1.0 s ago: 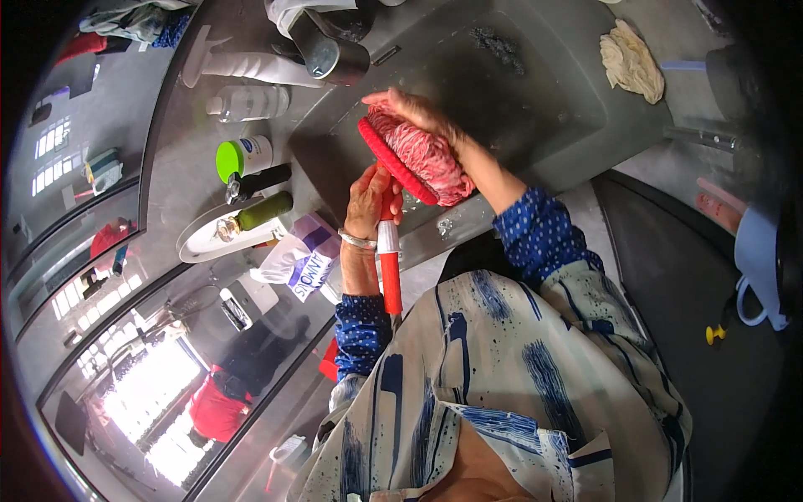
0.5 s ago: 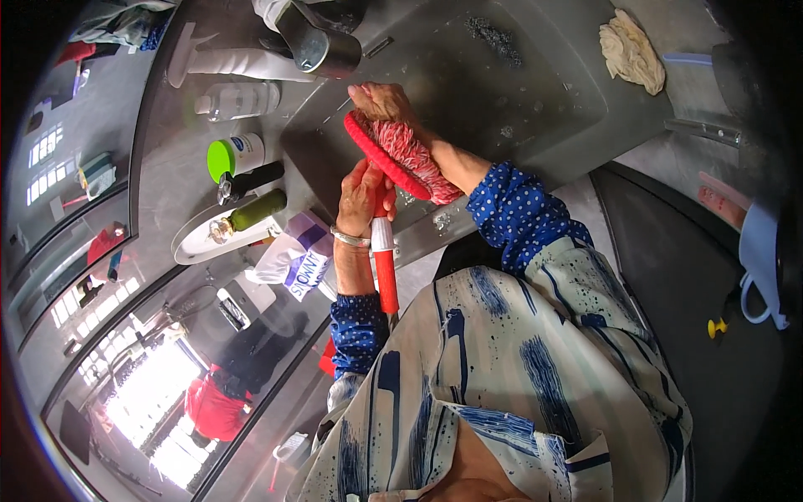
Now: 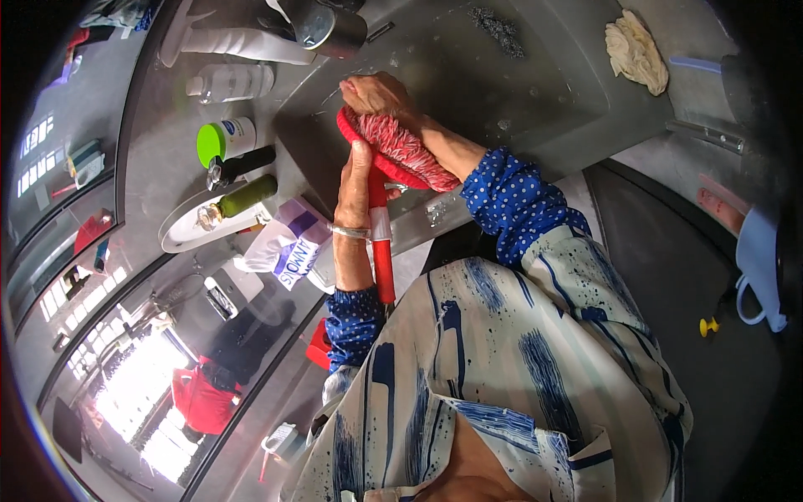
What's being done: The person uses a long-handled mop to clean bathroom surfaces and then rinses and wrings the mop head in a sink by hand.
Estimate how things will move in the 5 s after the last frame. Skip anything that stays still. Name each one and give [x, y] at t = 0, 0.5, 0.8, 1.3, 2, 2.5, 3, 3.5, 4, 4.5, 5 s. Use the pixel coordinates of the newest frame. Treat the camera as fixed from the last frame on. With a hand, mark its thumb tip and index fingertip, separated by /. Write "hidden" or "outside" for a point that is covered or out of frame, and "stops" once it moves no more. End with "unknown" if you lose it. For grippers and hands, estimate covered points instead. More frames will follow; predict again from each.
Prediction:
red long-handled string mop: [391, 153] [387, 149] [380, 148] [382, 148] [377, 138] [373, 137] [367, 135] [368, 129] [367, 132] [346, 132] [344, 122]
left hand: [353, 141]/[386, 146] [380, 160]/[388, 161] [355, 160]/[374, 155] [350, 160]/[368, 145] [366, 148]/[383, 145] [360, 147]/[378, 151] [339, 147]/[357, 141] [346, 137]/[366, 132] [350, 138]/[371, 144] [323, 135]/[345, 133] [311, 135]/[330, 125]
right hand: [337, 94]/[349, 94] [357, 71]/[347, 103] [401, 80]/[375, 79] [409, 82]/[397, 97] [388, 101]/[391, 99] [380, 107]/[382, 95] [400, 94]/[387, 103] [404, 108]/[422, 97] [393, 125]/[391, 105] [450, 117]/[441, 124] [437, 100]/[386, 98]

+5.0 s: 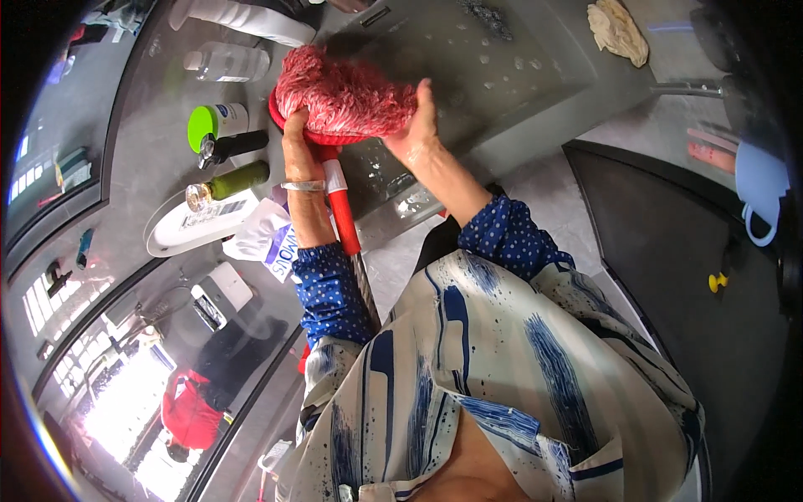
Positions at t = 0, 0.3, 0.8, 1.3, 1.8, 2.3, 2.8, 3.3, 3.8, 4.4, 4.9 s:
red long-handled string mop: [334, 100] [333, 97] [342, 106] [347, 114] [346, 118] [349, 111] [360, 111] [367, 117] [379, 107] [372, 126] [373, 111]
left hand: [301, 108]/[320, 102] [306, 110]/[322, 100] [324, 112]/[340, 101] [332, 117]/[353, 116] [329, 120]/[346, 125] [321, 121]/[337, 115] [345, 118]/[357, 123] [353, 121]/[364, 116] [345, 123]/[358, 112] [359, 124]/[366, 117] [360, 118]/[371, 131]
right hand: [424, 80]/[374, 81] [394, 62]/[372, 56] [336, 102]/[342, 96] [341, 98]/[356, 105] [396, 51]/[389, 60] [405, 50]/[367, 62] [344, 68]/[351, 71] [358, 72]/[363, 75] [372, 46]/[352, 45] [329, 74]/[338, 75] [354, 43]/[354, 48]

